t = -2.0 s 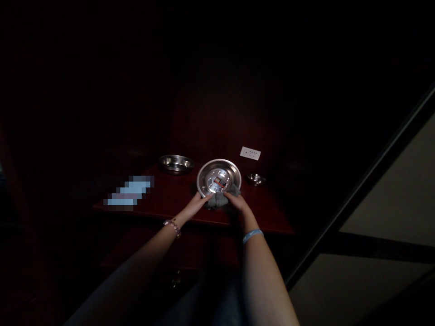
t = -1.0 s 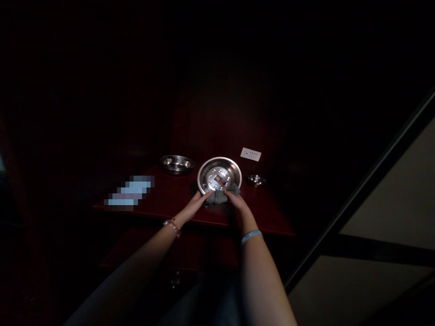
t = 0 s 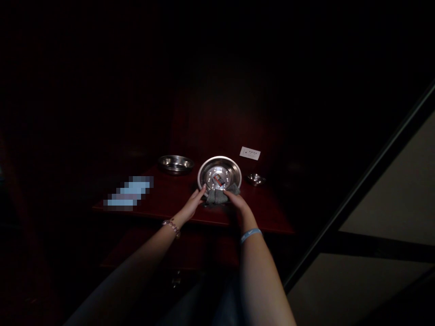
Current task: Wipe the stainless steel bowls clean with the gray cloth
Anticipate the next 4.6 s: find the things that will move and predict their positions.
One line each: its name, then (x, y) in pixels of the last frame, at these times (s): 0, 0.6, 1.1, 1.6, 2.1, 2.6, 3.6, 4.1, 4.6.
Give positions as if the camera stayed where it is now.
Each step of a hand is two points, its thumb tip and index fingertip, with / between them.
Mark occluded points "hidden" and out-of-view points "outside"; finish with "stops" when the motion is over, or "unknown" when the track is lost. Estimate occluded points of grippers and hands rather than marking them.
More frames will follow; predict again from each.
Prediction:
left hand: (206, 186)/(209, 185) (212, 191)/(209, 183) stops

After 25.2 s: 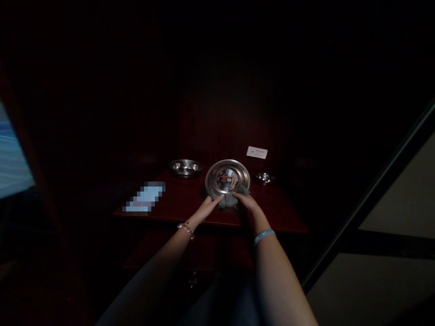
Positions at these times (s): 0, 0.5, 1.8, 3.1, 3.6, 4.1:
gray cloth: (230, 200) (231, 200) (232, 200) (239, 201) stops
right hand: (232, 192)/(232, 193) (233, 194)/(235, 195) (235, 193)/(236, 191) (243, 188)/(247, 190) stops

